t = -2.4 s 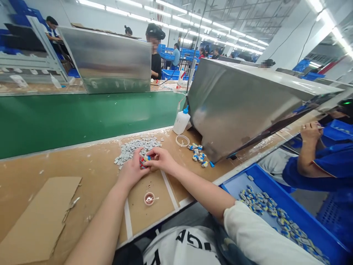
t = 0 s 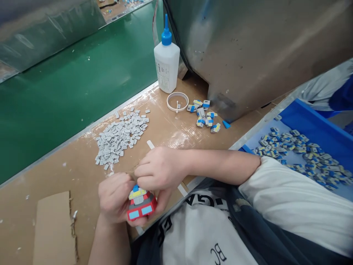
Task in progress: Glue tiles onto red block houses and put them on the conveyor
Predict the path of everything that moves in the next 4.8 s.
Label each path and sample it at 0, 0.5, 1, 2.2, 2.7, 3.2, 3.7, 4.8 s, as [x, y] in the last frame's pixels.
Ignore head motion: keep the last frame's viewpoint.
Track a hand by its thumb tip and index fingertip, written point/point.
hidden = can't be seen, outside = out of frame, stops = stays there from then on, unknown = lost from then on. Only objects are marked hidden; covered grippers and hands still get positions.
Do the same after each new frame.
red block house with yellow and blue tile: [141, 205] [144, 202] [128, 156] [124, 139] [124, 139] [124, 140] [124, 139] [135, 158]
left hand: [146, 220]/[138, 196] [144, 217]/[141, 194] [123, 149]/[126, 164] [124, 130]/[119, 147] [123, 129]/[118, 149] [123, 129]/[118, 149] [121, 130]/[119, 151] [130, 150]/[126, 162]
right hand: [146, 209]/[152, 184] [150, 214]/[157, 185] [120, 159]/[145, 153] [118, 130]/[139, 134] [115, 128]/[136, 138] [115, 129]/[135, 139] [116, 129]/[134, 139] [121, 157]/[141, 152]

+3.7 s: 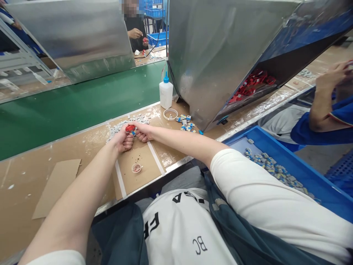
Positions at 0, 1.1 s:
red block house with yellow and blue tile: [131, 129] [135, 139]
left hand: [131, 123]/[125, 136] [134, 133]/[129, 142]
right hand: [128, 121]/[138, 130] [128, 134]/[140, 136]

